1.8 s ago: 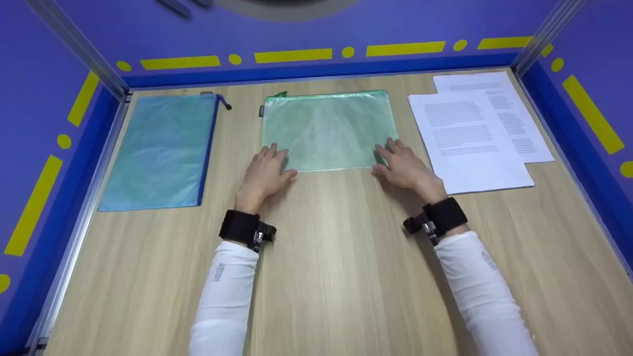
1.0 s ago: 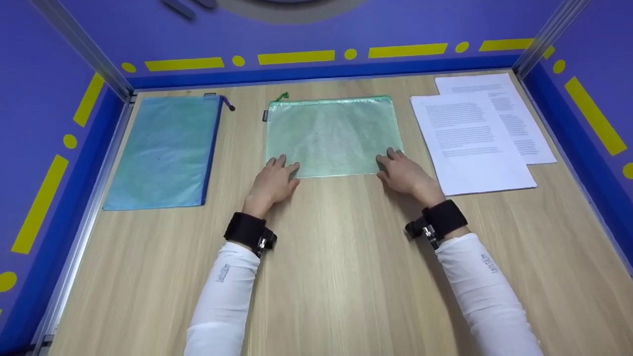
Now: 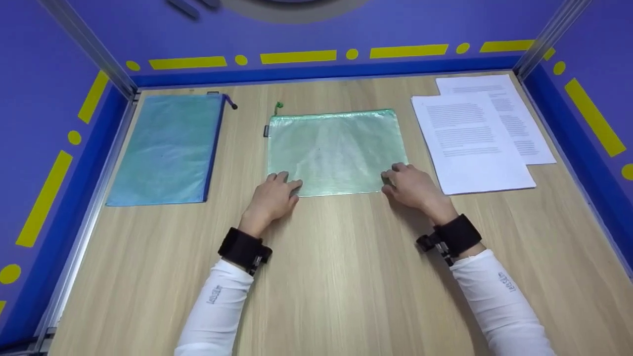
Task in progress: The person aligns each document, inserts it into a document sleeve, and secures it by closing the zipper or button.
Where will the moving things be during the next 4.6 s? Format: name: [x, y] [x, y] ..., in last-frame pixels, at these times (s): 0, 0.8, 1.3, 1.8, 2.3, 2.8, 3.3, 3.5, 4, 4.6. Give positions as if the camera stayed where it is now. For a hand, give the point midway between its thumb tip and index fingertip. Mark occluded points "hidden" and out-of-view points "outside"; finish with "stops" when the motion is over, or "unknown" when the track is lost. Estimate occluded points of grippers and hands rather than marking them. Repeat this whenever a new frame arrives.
green mesh zipper pouch: [336, 152] [334, 157] [336, 168] [336, 176] [338, 176] stops
left hand: [304, 193] [302, 174] [301, 186] [290, 184] [288, 177] [288, 178] [289, 178] [288, 178] [282, 164] [275, 145]
right hand: [387, 185] [380, 167] [382, 180] [386, 186] [402, 149] [401, 137] [396, 146] [396, 151] stops

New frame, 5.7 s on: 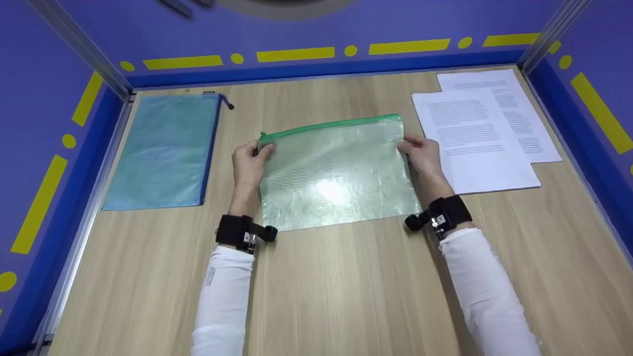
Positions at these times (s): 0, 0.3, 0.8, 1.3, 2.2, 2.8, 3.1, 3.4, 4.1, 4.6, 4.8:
green mesh zipper pouch: [336, 174] [332, 163] [332, 162] [338, 163] [341, 166] [343, 165] [341, 166] stops
left hand: [278, 150] [278, 143] [286, 145] [298, 151] [301, 154] stops
right hand: [404, 143] [401, 144] [379, 154] [366, 154] [323, 154] [312, 156] [313, 155] [316, 155] [323, 150] [333, 146] [340, 143]

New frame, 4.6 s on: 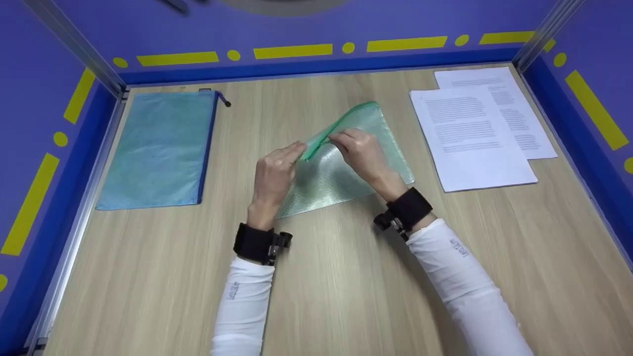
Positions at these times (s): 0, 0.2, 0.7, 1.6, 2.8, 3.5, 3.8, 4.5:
left hand: [303, 153] [304, 153] [309, 154] [305, 153] [285, 154] [281, 152] [276, 151] [275, 152]
right hand: [334, 143] [340, 140] [351, 136] [369, 129] [397, 128] [416, 130] [422, 131] [424, 134]

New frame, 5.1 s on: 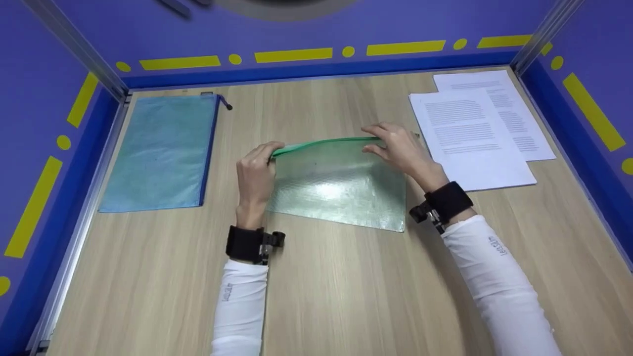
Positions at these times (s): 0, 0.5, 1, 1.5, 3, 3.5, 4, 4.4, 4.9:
green mesh zipper pouch: [340, 182] [339, 186] [339, 186] [333, 164] [328, 145] [325, 159] stops
left hand: [281, 153] [281, 152] [281, 146] [280, 145] [298, 168] [291, 172] [285, 171] [313, 186] [318, 199]
right hand: [367, 143] [364, 152] [365, 151] [383, 146] [377, 162] [374, 168] [375, 169] [369, 189] [367, 194]

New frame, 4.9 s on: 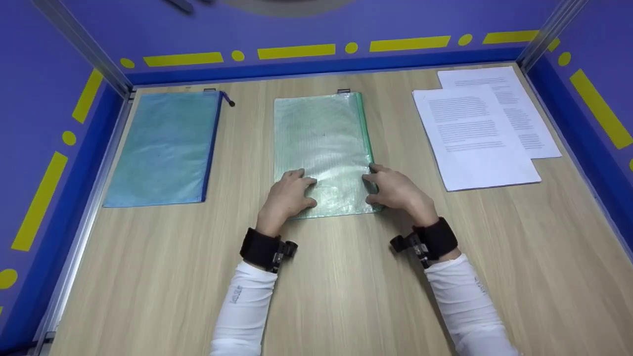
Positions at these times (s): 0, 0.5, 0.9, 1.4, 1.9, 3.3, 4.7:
green mesh zipper pouch: [323, 154] [315, 152] [306, 149] [298, 143] stops
white printed paper document: [474, 136] [474, 136] [474, 136] [474, 136] [474, 136] [473, 136] [416, 141]
left hand: [319, 195] [313, 191] [307, 187] [298, 180] stops
right hand: [368, 191] [358, 188] [348, 186] [338, 180] [335, 177] [440, 156] [377, 170]

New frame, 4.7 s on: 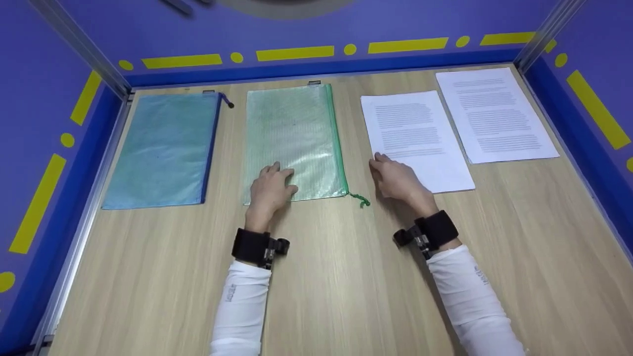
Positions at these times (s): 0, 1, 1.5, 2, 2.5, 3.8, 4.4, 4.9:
white printed paper document: [415, 141] [410, 142] [409, 142] [402, 143] stops
left hand: [299, 182] [358, 177] [392, 192] [386, 195] stops
right hand: [376, 171] [431, 153] [436, 159] [427, 164] [426, 164] [455, 147] [446, 147] [439, 155]

